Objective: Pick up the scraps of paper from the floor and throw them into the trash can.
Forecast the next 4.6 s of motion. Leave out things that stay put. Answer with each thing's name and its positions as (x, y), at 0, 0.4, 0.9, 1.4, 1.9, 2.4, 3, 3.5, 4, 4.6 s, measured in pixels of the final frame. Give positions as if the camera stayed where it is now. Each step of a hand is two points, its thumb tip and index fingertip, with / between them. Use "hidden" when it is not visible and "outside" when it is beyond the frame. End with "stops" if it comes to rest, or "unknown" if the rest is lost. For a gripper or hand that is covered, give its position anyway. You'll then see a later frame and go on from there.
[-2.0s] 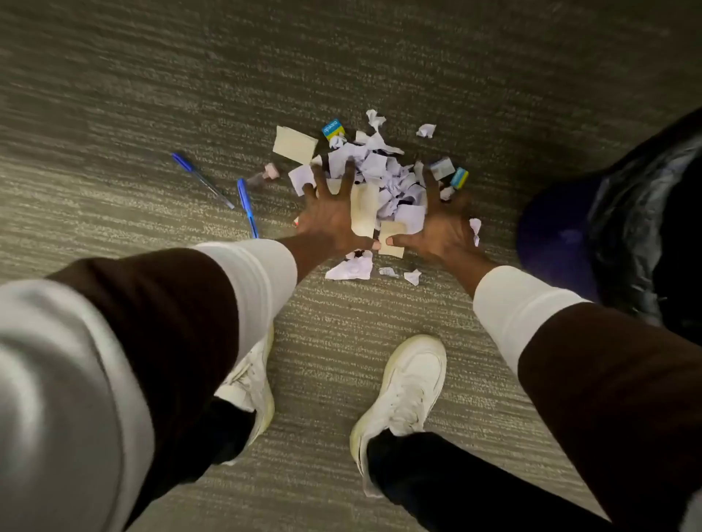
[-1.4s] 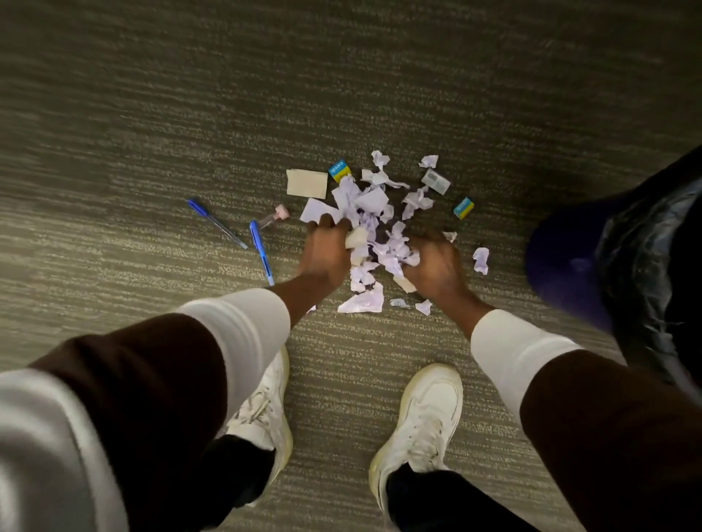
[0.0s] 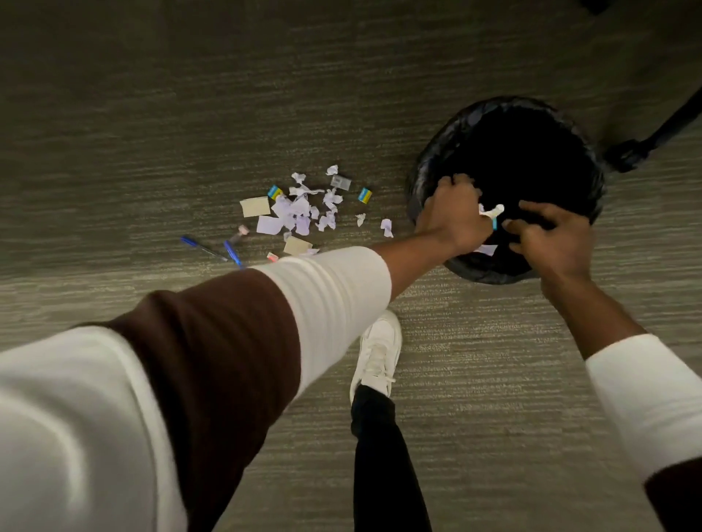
paper scraps: (489, 219) (298, 211) (298, 211) (307, 209) (309, 224) (361, 230) (508, 219) (300, 232) stops
left hand: (482, 219)/(463, 191) (348, 237)/(345, 238) (297, 232)/(259, 204) (297, 231)/(284, 197) (275, 239)/(280, 221) (299, 245)/(307, 243) (463, 202)/(459, 206) (327, 267)/(330, 270) (274, 256)/(265, 225) (301, 226)/(304, 199)
right hand: (504, 220)/(520, 201) (394, 240)/(394, 235) (320, 233)/(346, 180) (308, 233)/(306, 178) (314, 227)/(308, 211) (342, 242)/(343, 228) (473, 233)/(507, 206) (368, 278)/(393, 248) (294, 302)/(323, 261) (300, 255)/(321, 220)

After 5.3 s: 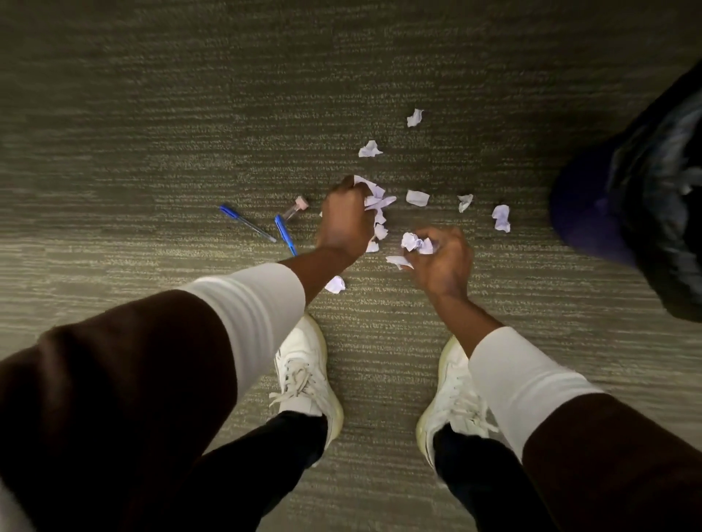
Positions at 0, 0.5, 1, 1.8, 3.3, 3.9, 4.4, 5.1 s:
paper scraps: (393, 219) outside outside (375, 224) (417, 246) outside outside (414, 265)
left hand: (359, 214)/(363, 202) (637, 178)/(640, 154) outside (389, 279)/(347, 250) (373, 255)/(387, 244) (698, 195)/outside outside (374, 280)/(360, 245)
right hand: (404, 250)/(412, 236) (693, 253)/outside outside (466, 272)/(517, 233) (422, 238)/(423, 232) outside outside (442, 329)/(478, 280)

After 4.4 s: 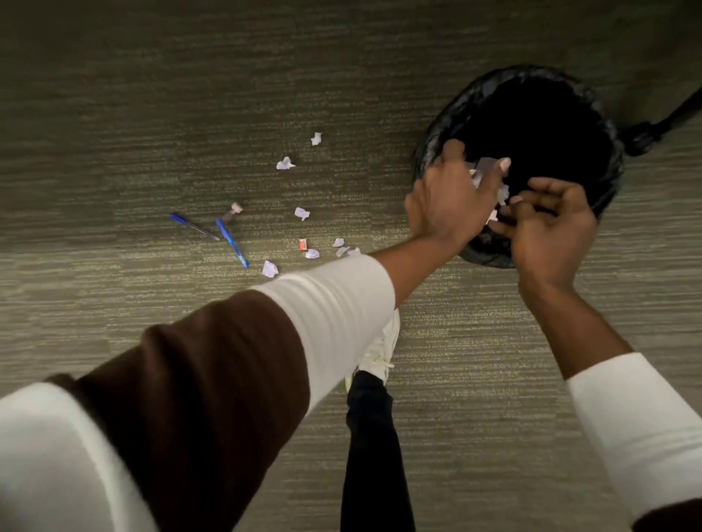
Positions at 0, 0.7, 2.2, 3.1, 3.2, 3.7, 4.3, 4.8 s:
paper scraps: (491, 195) (315, 246) (335, 244) (478, 219) (499, 207) (474, 186) stops
left hand: (504, 160)/(464, 159) (288, 260)/(276, 235) (296, 237)/(302, 229) (460, 205)/(457, 186) (499, 197)/(487, 181) (433, 225)/(432, 223) (275, 271)/(268, 264) (267, 276)/(271, 253)
right hand: (520, 201)/(531, 188) (336, 289)/(362, 254) (326, 248)/(323, 243) (477, 221)/(485, 219) (505, 209)/(511, 205) (481, 228)/(475, 217) (312, 232)/(323, 208) (270, 174)/(295, 130)

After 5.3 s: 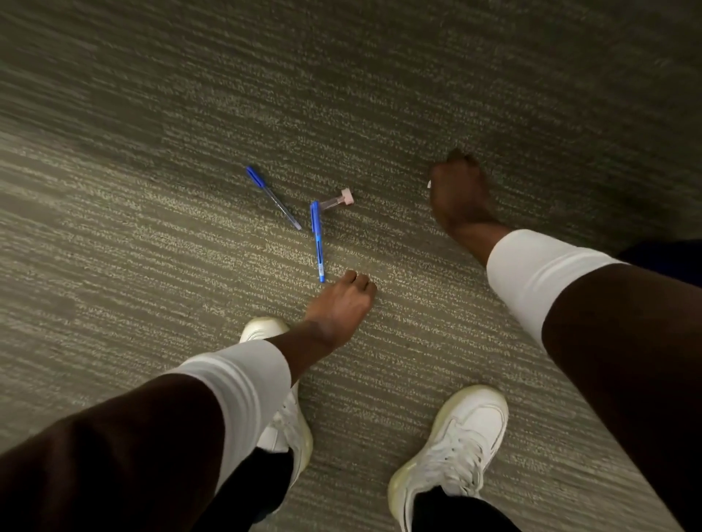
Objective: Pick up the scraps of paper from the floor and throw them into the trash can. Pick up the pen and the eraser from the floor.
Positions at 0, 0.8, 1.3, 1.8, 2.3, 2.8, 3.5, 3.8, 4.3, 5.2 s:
paper scraps: (430, 184) (572, 314) outside outside stops
clear pen with blue cap: (273, 197) (273, 197) (273, 197) (273, 197) (273, 197) (273, 197) (273, 197) (284, 204) (277, 193) (345, 237)
blue pen: (318, 241) (318, 241) (318, 241) (318, 241) (318, 241) (318, 241) (303, 248) (291, 250) (287, 211) (340, 240)
small clear eraser tube with pink cap: (339, 200) (339, 200) (339, 200) (339, 200) (339, 200) (339, 200) (307, 171) (239, 182) (225, 235) (238, 259)
left hand: (349, 302)/(367, 281) (533, 321)/(552, 311) outside outside (401, 326)/(394, 324) (315, 217)/(299, 206) (306, 176)/(301, 173) (239, 187)/(232, 189) (229, 238)/(219, 238) (243, 270)/(231, 266)
right hand: (446, 183)/(443, 178) (663, 343)/(662, 326) outside outside (497, 345)/(483, 334) (342, 290)/(342, 287) (304, 260)/(322, 245) (274, 254)/(302, 227) (289, 224)/(293, 211) (332, 252)/(337, 250)

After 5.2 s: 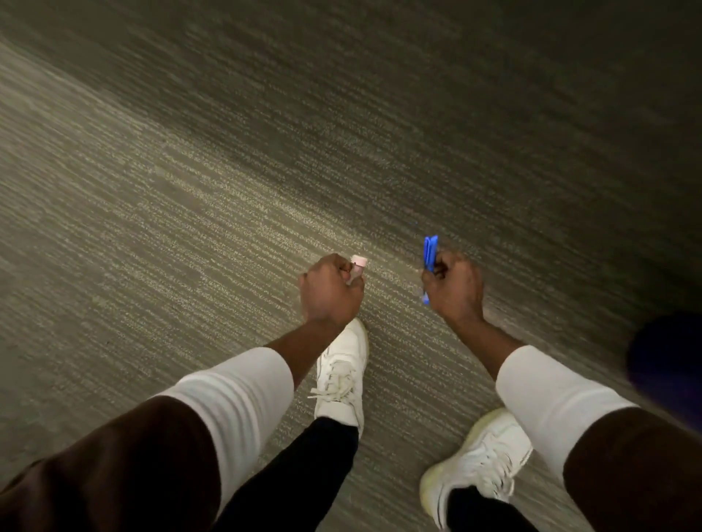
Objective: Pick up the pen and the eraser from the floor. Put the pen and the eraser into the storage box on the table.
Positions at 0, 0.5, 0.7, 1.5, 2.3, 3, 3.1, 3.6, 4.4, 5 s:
clear pen with blue cap: (428, 263) (584, 362) outside hidden hidden hidden hidden hidden hidden hidden
blue pen: (431, 267) (628, 384) outside hidden hidden hidden hidden hidden hidden hidden
small clear eraser tube with pink cap: (358, 268) (523, 321) outside hidden hidden hidden hidden hidden hidden hidden
left hand: (361, 276)/(352, 271) (539, 336)/(510, 327) outside/(684, 371) unknown
right hand: (426, 275)/(430, 274) (611, 372)/(614, 381) outside unknown

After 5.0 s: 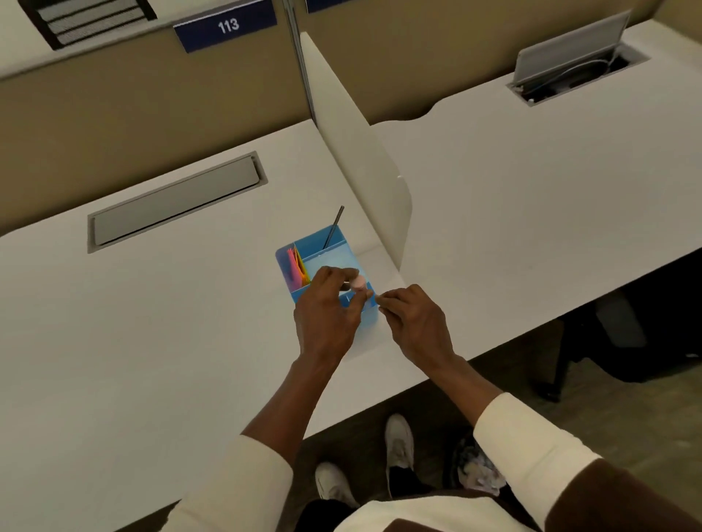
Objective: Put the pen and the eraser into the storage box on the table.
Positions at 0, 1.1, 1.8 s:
small clear eraser tube with pink cap: (358, 284) (369, 304) (369, 304)
left hand: (369, 289)/(354, 275) (344, 308)/(336, 307) (239, 421)/(238, 433)
right hand: (384, 310)/(385, 299) (384, 319)/(381, 295) (340, 400)/(339, 375)

